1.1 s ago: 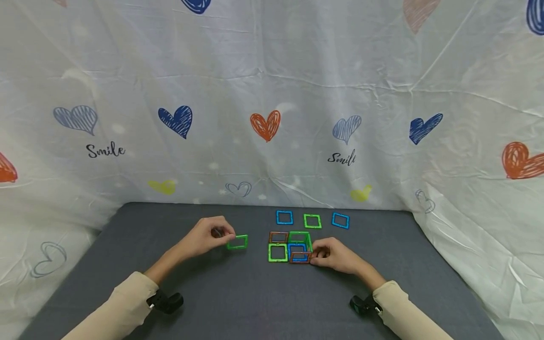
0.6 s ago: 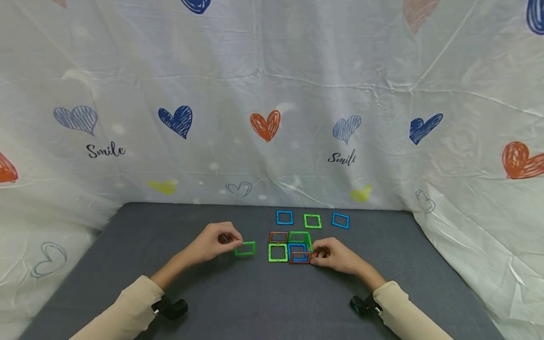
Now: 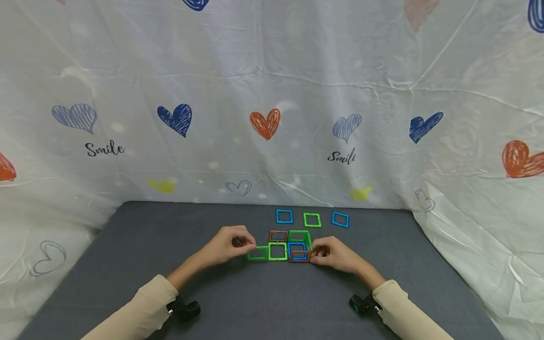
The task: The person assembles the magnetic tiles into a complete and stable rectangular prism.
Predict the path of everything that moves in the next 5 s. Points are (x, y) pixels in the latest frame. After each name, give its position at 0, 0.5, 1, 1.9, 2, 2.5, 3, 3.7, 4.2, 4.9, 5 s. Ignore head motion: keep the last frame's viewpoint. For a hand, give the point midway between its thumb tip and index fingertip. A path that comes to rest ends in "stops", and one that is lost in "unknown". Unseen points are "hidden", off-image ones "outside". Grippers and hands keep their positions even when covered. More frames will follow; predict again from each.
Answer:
green square magnetic tile: (258, 253) (269, 256) (278, 257) stops
left hand: (252, 250) (265, 251) (274, 252) (272, 254) (272, 254) (268, 255) (250, 249) (243, 238) (247, 228) (263, 222) (264, 222)

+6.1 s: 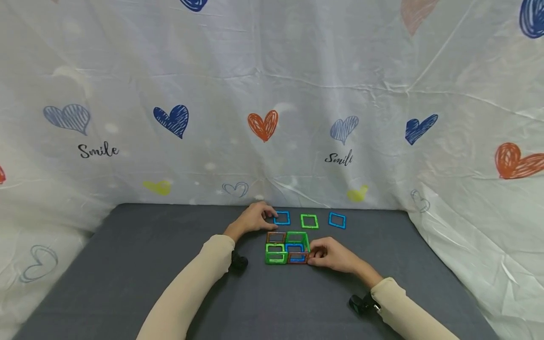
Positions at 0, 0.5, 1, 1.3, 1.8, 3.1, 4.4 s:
blue square magnetic tile: (282, 218) (281, 217) (276, 214) (266, 211) (245, 211) (237, 232) (257, 246)
left hand: (276, 223) (276, 224) (270, 220) (260, 217) (239, 218) (229, 231) (251, 245)

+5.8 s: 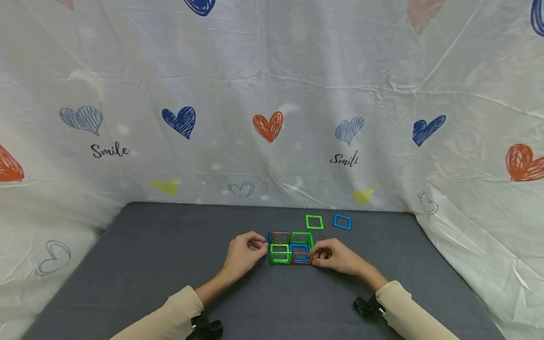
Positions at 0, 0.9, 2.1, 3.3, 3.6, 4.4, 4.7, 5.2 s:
left hand: (265, 245) (268, 246) (272, 247) (269, 253) stops
right hand: (309, 262) (309, 263) (310, 262) (310, 262) (311, 261) (338, 232) (342, 228) (342, 226)

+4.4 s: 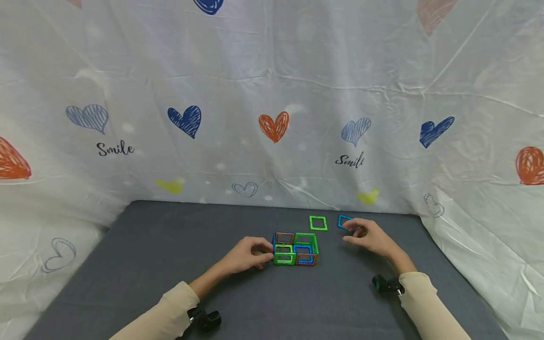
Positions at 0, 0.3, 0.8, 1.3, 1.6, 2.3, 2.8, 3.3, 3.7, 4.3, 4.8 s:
blue square magnetic tile: (346, 222) (346, 222) (347, 223) (346, 223) (347, 223) (348, 225) (348, 228) (345, 231) (338, 233) (321, 237) (311, 240)
right hand: (343, 234) (347, 229) (347, 227) (347, 230) (349, 231) (350, 232) (351, 235) (348, 239) (342, 241) (325, 247) (314, 250)

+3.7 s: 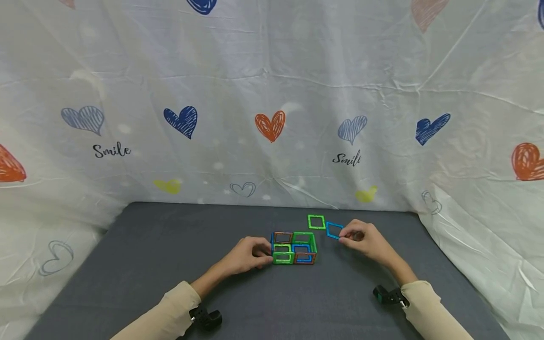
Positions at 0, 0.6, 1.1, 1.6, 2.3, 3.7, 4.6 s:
blue square magnetic tile: (336, 231) (319, 235) (309, 239) (306, 241) stops
right hand: (340, 240) (323, 246) (312, 249) (309, 252) (309, 252) (324, 234) (317, 228)

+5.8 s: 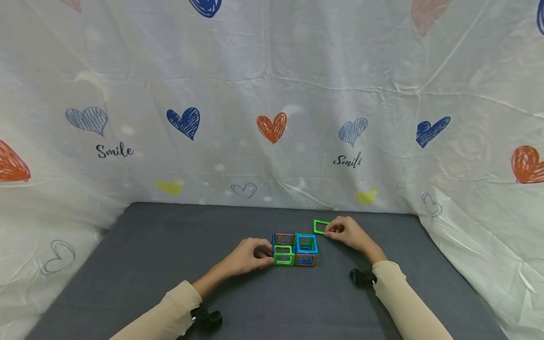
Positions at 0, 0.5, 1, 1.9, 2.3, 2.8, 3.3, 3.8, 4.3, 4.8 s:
green square magnetic tile: (322, 228) (323, 226) (323, 227) (312, 229) (301, 233) (290, 235) (284, 240) stops
left hand: (273, 259) (273, 259) (273, 259) (273, 259) (273, 259) (273, 259) (273, 259) (273, 259) (273, 259) (269, 247)
right hand: (323, 235) (325, 235) (325, 237) (314, 240) (303, 243) (291, 245) (286, 250) (285, 252) (299, 241) (317, 242)

